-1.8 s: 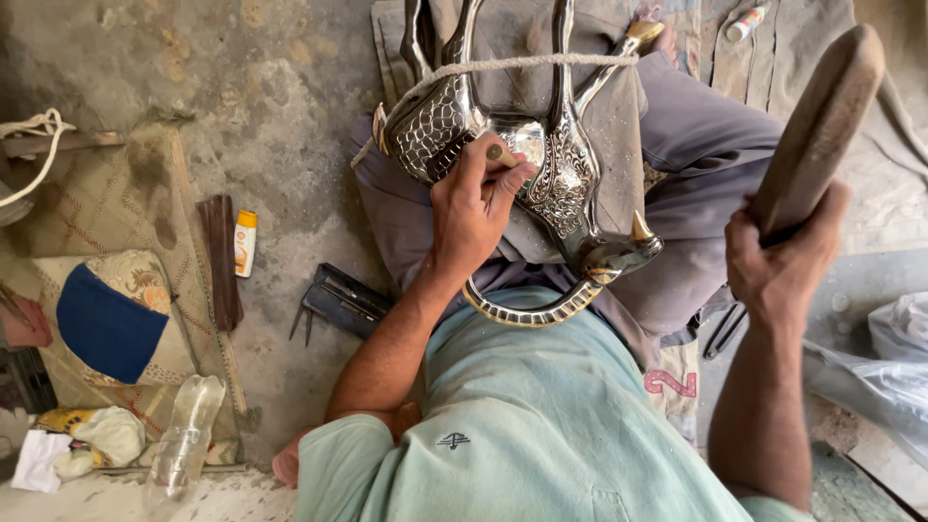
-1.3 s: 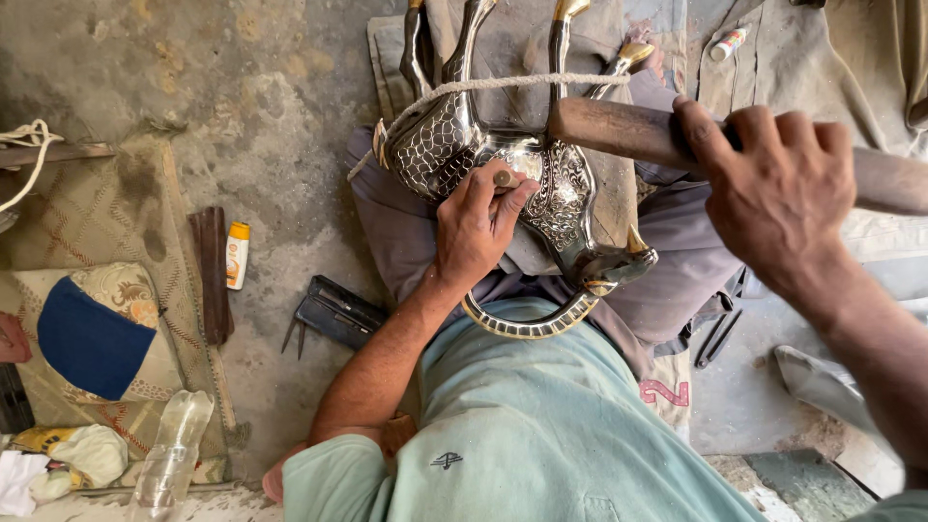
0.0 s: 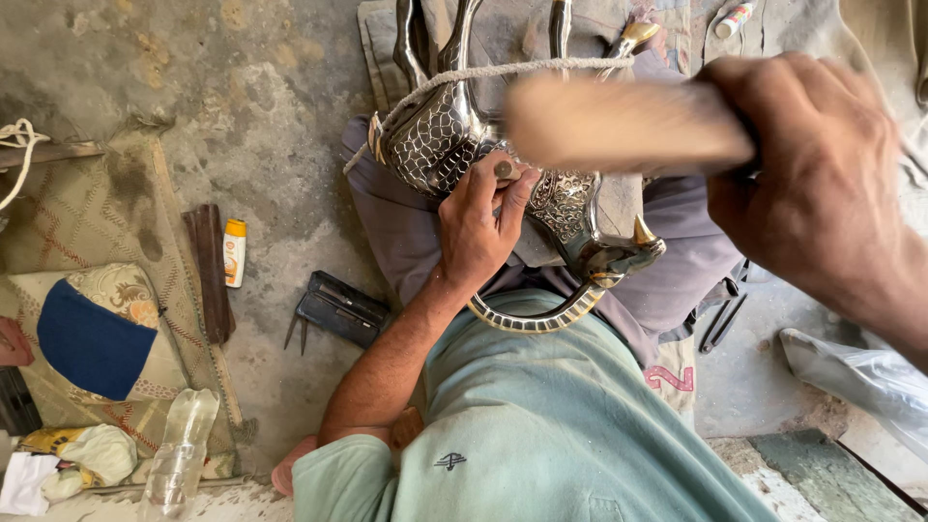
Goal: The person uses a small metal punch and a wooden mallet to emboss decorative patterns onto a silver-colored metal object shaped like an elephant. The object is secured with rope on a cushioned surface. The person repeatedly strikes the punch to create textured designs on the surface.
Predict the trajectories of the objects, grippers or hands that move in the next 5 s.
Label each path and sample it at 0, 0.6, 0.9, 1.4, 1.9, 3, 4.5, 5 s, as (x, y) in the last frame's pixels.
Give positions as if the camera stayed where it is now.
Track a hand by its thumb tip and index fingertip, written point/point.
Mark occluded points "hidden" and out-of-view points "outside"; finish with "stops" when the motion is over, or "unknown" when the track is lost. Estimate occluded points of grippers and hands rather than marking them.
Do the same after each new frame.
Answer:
wooden bar mallet: (667, 126) (646, 149) (648, 168) (651, 174) (651, 142) (701, 103) (702, 170) (744, 142)
small metal punch: (508, 171) hidden hidden hidden (494, 197) (517, 177) hidden (576, 173)
left hand: (530, 181)/(514, 164) (532, 179)/(518, 158) (532, 185)/(518, 167) (528, 182)/(514, 164) (521, 195)/(513, 181) (546, 185)/(528, 168) (575, 192)/(578, 153) (576, 190)/(579, 158)
right hand: (725, 124)/(706, 89) (722, 138)/(715, 101) (729, 160)/(699, 122) (733, 175)/(720, 139) (725, 137)/(711, 101) (778, 132)/(787, 104) (779, 165)/(789, 133) (765, 168)/(785, 140)

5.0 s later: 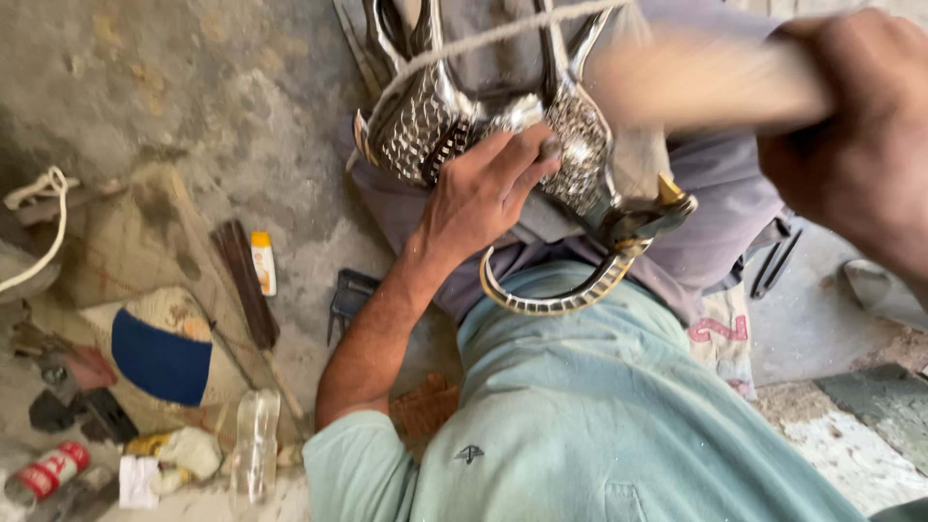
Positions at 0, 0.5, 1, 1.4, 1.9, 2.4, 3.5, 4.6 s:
wooden bar mallet: (732, 84) (800, 85) (688, 128) (712, 112) (685, 82) (644, 102) (636, 119) (643, 133)
small metal punch: (550, 149) (553, 138) (523, 155) (498, 169) (497, 172) hidden hidden hidden
left hand: (553, 167)/(550, 134) (555, 163)/(553, 120) (547, 165)/(547, 124) (526, 168)/(508, 149) (525, 168)/(500, 156) (519, 171)/(502, 155) (523, 172)/(508, 152) (514, 175)/(496, 160)
right hand: (762, 110)/(779, 75) (742, 122)/(754, 88) (782, 132)/(776, 90) (796, 142)/(788, 65) (765, 90)/(703, 29) (734, 101)/(668, 77) (720, 86)/(686, 55) (681, 141)/(698, 91)

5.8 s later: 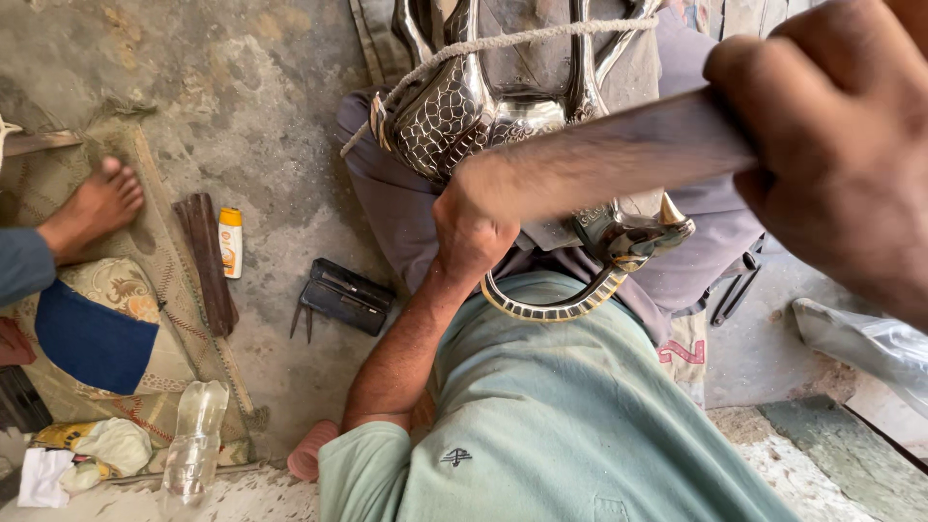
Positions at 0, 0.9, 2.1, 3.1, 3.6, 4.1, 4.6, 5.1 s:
wooden bar mallet: (645, 148) (657, 159) (699, 104) (701, 139) (787, 187) (773, 182) (781, 177) (770, 175)
small metal punch: hidden hidden (499, 165) (451, 201) (409, 240) (459, 210) (560, 179) (592, 180)
left hand: (528, 179)/(506, 159) (539, 182)/(516, 159) (524, 169)/(502, 148) (485, 196)/(461, 183) (434, 238)/(409, 226) (491, 217)/(464, 194) (580, 194)/(573, 157) (577, 195)/(600, 161)
right hand: (731, 129)/(727, 85) (766, 133)/(776, 112) (770, 114)/(777, 83) (759, 157)/(783, 124) (731, 220)/(748, 222) (731, 229)/(747, 218) (729, 235)/(749, 225) (734, 222)/(813, 194)

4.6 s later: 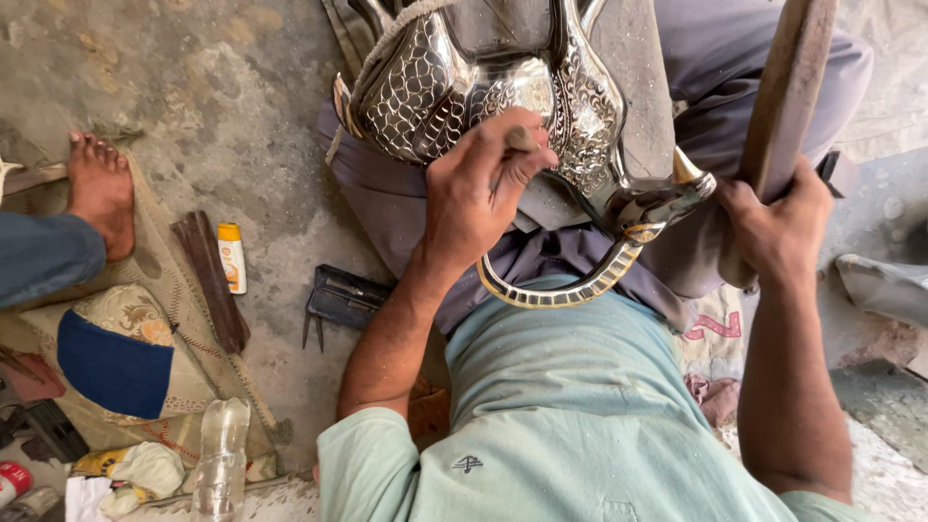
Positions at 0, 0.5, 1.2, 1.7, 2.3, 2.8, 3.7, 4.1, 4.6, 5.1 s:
wooden bar mallet: (783, 116) (757, 102) (650, 137) (649, 135) (660, 131) (676, 121) (822, 84) (765, 89) (765, 83) (800, 41)
small metal punch: (523, 141) (562, 139) hidden hidden hidden hidden (564, 148) (566, 148) (547, 144) (552, 146)
left hand: (549, 155)/(533, 114) (551, 159)/(565, 115) (551, 165)/(565, 134) (548, 156)/(574, 127) (541, 157)/(572, 108) (545, 161)/(570, 131) (553, 167)/(561, 126) (557, 168)/(569, 126) (560, 162)/(553, 123) (563, 162)/(557, 120)
right hand: (733, 188)/(755, 174) (725, 163)/(809, 114) (713, 149)/(747, 120) (733, 154)/(751, 131) (730, 150)/(756, 126) (712, 166)/(765, 134) (759, 170)/(842, 107) (786, 139)/(824, 90) (799, 124)/(853, 57) (783, 101)/(822, 42)

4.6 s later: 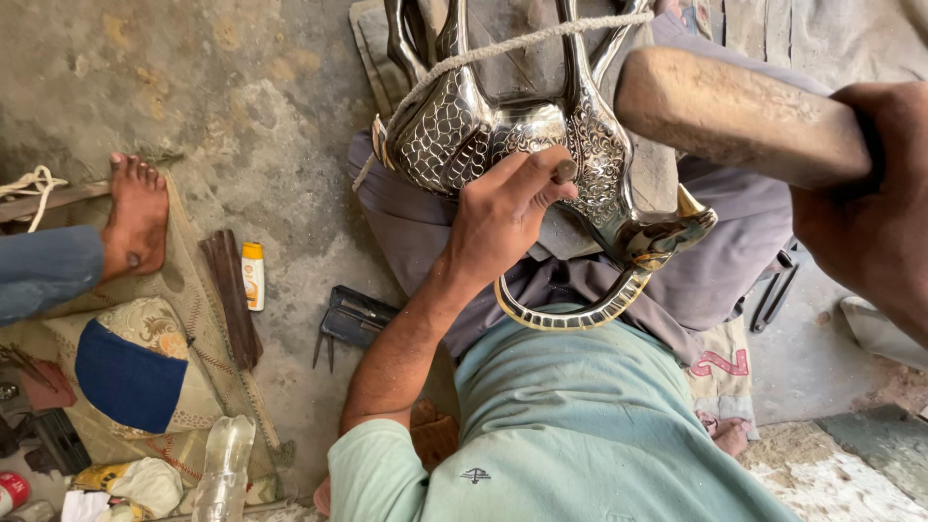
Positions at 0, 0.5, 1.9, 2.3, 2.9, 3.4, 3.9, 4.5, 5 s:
wooden bar mallet: (761, 122) (791, 87) (720, 133) (715, 137) (750, 127) (690, 155) (727, 168) (863, 128) (718, 151)
small metal punch: (563, 171) (568, 173) hidden hidden (544, 183) (548, 190) (551, 196) (566, 183) (570, 180)
left hand: (574, 188)/(569, 152) (577, 188)/(573, 150) (576, 187)/(574, 155) (573, 179)/(573, 152) (563, 188)/(554, 168) (556, 192)/(552, 167) (561, 194)/(561, 176) (579, 197)/(569, 165) (582, 193)/(576, 159)
right hand: (793, 159)/(839, 102) (778, 138)/(810, 88) (808, 135)/(797, 85) (779, 141)/(774, 107) (763, 142)/(781, 111) (772, 140)/(801, 109) (784, 161)/(805, 132) (755, 172)/(770, 145) (804, 142)/(812, 118)

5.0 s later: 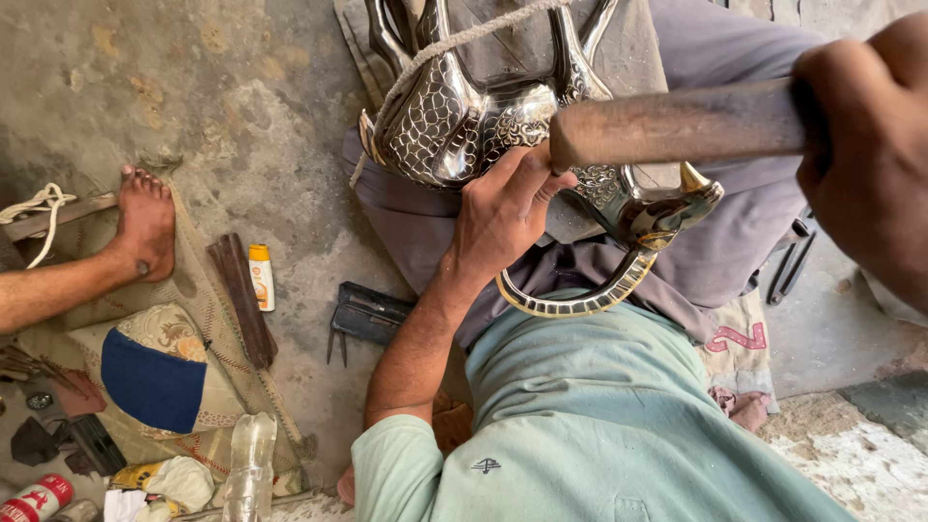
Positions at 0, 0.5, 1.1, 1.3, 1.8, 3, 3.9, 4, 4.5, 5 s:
wooden bar mallet: (710, 123) (743, 122) (706, 140) (746, 130) (714, 142) (833, 128) outside outside outside (442, 41)
small metal punch: (558, 164) (562, 160) (556, 163) (554, 164) (536, 185) (382, 179) (393, 141) (392, 135) (410, 139) hidden
left hand: (572, 177)/(562, 143) (572, 176)/(562, 144) (570, 179)/(569, 156) (570, 175)/(557, 152) (546, 188)/(541, 169) (416, 170)/(389, 159) (419, 130)/(401, 123) (419, 129)/(398, 122) (434, 128)/(418, 124) (438, 132)/(420, 135)
right hand: (802, 107)/(808, 81) (805, 120)/(815, 83) (809, 124)/(820, 93) (801, 130)/(827, 87) (786, 141)/(810, 107) (771, 157)/(795, 155) outside outside outside outside

